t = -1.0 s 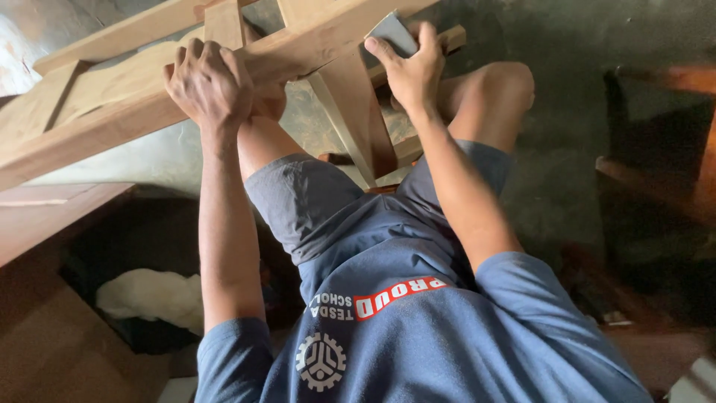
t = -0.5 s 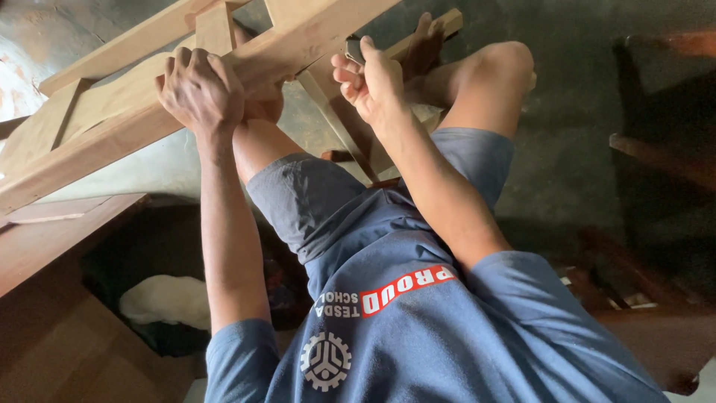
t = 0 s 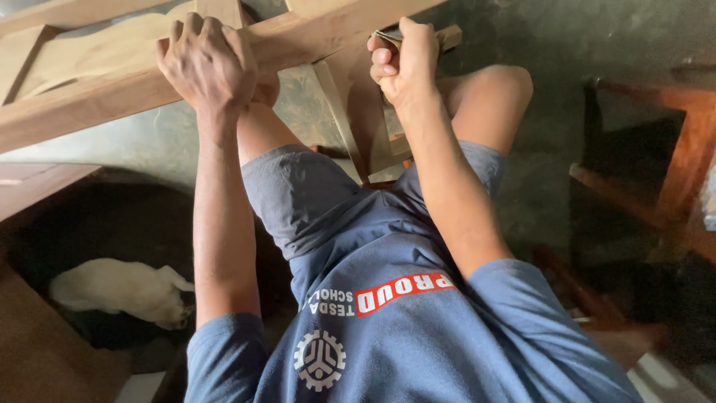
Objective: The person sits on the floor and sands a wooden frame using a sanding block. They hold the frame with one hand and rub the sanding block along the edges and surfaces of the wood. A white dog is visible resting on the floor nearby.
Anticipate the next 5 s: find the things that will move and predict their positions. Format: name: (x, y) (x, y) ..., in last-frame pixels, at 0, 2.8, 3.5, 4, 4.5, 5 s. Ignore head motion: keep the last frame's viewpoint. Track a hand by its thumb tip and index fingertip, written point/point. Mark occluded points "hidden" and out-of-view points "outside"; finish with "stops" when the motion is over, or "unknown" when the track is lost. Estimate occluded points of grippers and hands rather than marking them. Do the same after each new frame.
gray folded sandpaper block: (388, 40) (391, 18) (390, 29) (438, 5) (341, 14) hidden
right hand: (399, 30)/(390, 33) (378, 30)/(413, 49) (380, 32)/(414, 51) (428, 12)/(444, 39) (331, 52)/(348, 3) (408, 9)/outside

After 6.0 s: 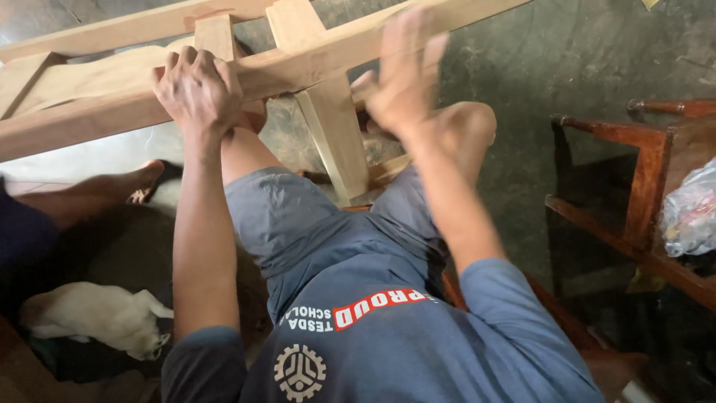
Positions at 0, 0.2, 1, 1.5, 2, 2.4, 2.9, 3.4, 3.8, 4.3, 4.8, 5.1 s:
unfinished wooden chair frame: (255, 74) (257, 77) (259, 72) (260, 72) (254, 75) (248, 77) (246, 78) (216, 89) (223, 91) (295, 68) (306, 66) (310, 65)
gray folded sandpaper block: hidden hidden hidden hidden (289, 56) outside (392, 4) outside outside (532, 0) (511, 1) (497, 2)
left hand: (214, 61)/(210, 78) (216, 61)/(212, 77) (217, 58)/(215, 76) (214, 59)/(215, 76) (213, 58)/(213, 77) (214, 61)/(210, 72) (211, 63)/(208, 76) (194, 111)/(134, 117) (126, 137)/(111, 107) (246, 97)/(200, 60) (210, 84)/(194, 64) (213, 88)/(195, 64)
right hand: (362, 74)/(401, 17) (446, 19)/outside (443, 11)/outside (434, 15)/outside (276, 120)/(288, 48) (426, 8)/outside (356, 56)/(379, 20) (418, 56)/outside (460, 21)/outside (527, 40)/outside (320, 93)/(345, 34) (451, 34)/outside

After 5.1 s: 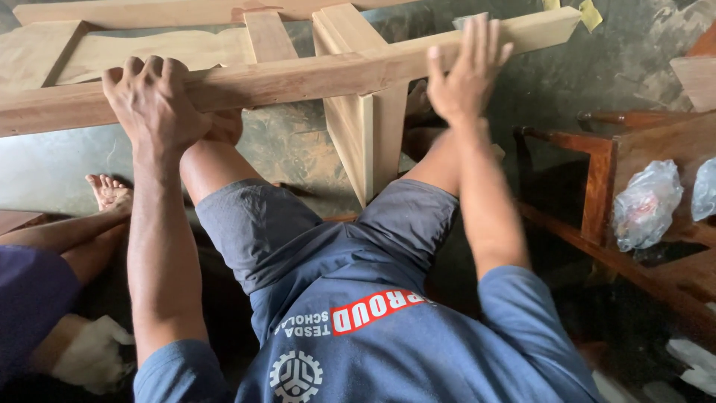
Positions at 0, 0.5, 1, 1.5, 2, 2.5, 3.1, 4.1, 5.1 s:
unfinished wooden chair frame: (291, 79) (291, 84) (287, 90) (289, 83) (289, 78) (291, 79) (275, 88) (242, 84) (266, 84)
gray folded sandpaper block: (468, 25) (459, 32) (451, 40) (443, 48) (415, 62) (412, 73) (410, 78) (393, 79) (386, 77)
left hand: (190, 101)/(171, 77) (182, 104)/(176, 84) (182, 117)/(177, 94) (192, 99)/(175, 84) (182, 102)/(174, 82) (190, 99)/(173, 84) (215, 122)/(178, 89) (173, 101)/(170, 86) (202, 127)/(175, 78)
right hand: (427, 53)/(458, 18) (381, 77)/(402, 47) (296, 121)/(316, 68) (399, 86)/(443, 48) (385, 98)/(411, 69) (392, 80)/(425, 64) (402, 76)/(423, 64) (355, 95)/(396, 72) (359, 104)/(381, 73)

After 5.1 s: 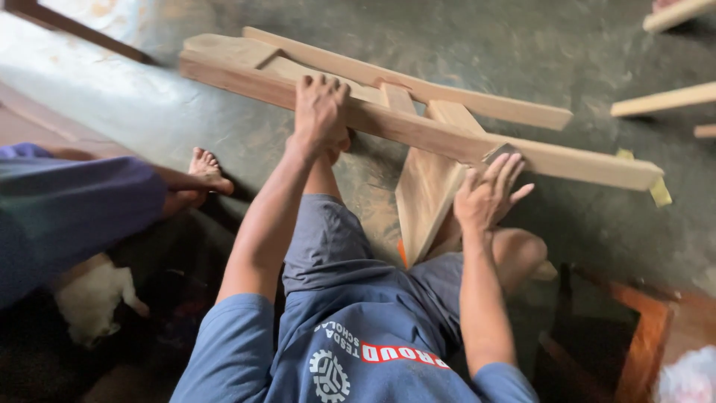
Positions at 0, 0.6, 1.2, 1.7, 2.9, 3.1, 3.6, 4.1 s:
unfinished wooden chair frame: (403, 127) (404, 127) (411, 128) (417, 130) (431, 130) (425, 129) (408, 126) (408, 123)
gray folded sandpaper block: (501, 156) (495, 153) (501, 155) (513, 159) (516, 156) (400, 127) (467, 136) (493, 149)
left hand: (339, 138)/(344, 98) (337, 120)/(340, 97) (340, 109)/(342, 96) (362, 119)/(341, 104) (343, 115)/(351, 101) (338, 128)/(353, 104) (338, 117)/(343, 97) (336, 117)/(340, 98)
right hand: (469, 168)/(499, 151) (447, 169)/(486, 149) (449, 164)/(491, 149) (461, 166)/(500, 152) (456, 160)/(503, 147) (359, 165)/(396, 124) (416, 176)/(457, 138) (445, 174)/(483, 148)

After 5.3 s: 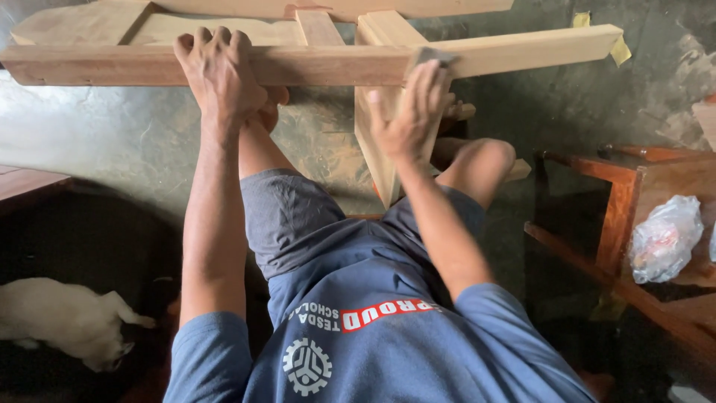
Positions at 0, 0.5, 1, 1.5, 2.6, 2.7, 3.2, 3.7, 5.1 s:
unfinished wooden chair frame: (330, 65) (329, 64) (316, 70) (293, 76) (305, 70) (303, 70) (312, 73) (316, 74) (326, 69)
left hand: (244, 85)/(238, 60) (243, 85)/(236, 59) (261, 97)/(243, 56) (83, 45)/(93, 67) (75, 46)/(83, 71) (77, 45)/(84, 68) (79, 45)/(88, 72) (75, 42)/(86, 66) (79, 53)/(88, 72)
right hand: (368, 100)/(414, 65) (392, 97)/(423, 68) (391, 86)/(415, 48) (356, 98)/(388, 47) (252, 114)/(270, 45) (309, 108)/(347, 47) (251, 101)/(276, 28) (193, 119)/(211, 41) (241, 113)/(262, 43)

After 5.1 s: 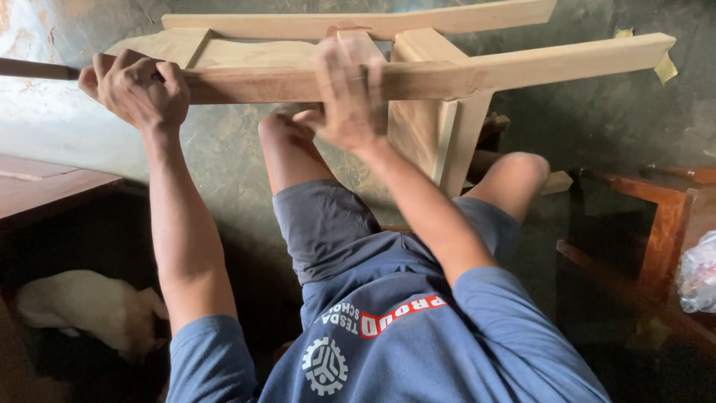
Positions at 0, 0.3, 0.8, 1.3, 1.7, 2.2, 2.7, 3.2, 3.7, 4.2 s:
unfinished wooden chair frame: (375, 81) (363, 79) (359, 80) (369, 85) (359, 85) (362, 81) (370, 85) (365, 82) (357, 84) (356, 83)
right hand: (295, 121)/(320, 56) (378, 93)/(434, 41) (357, 117)/(401, 58) (270, 131)/(290, 65) (328, 103)/(386, 48) (375, 103)/(432, 50) (285, 133)/(302, 69) (273, 122)/(294, 69) (340, 111)/(389, 57) (270, 92)/(273, 43)

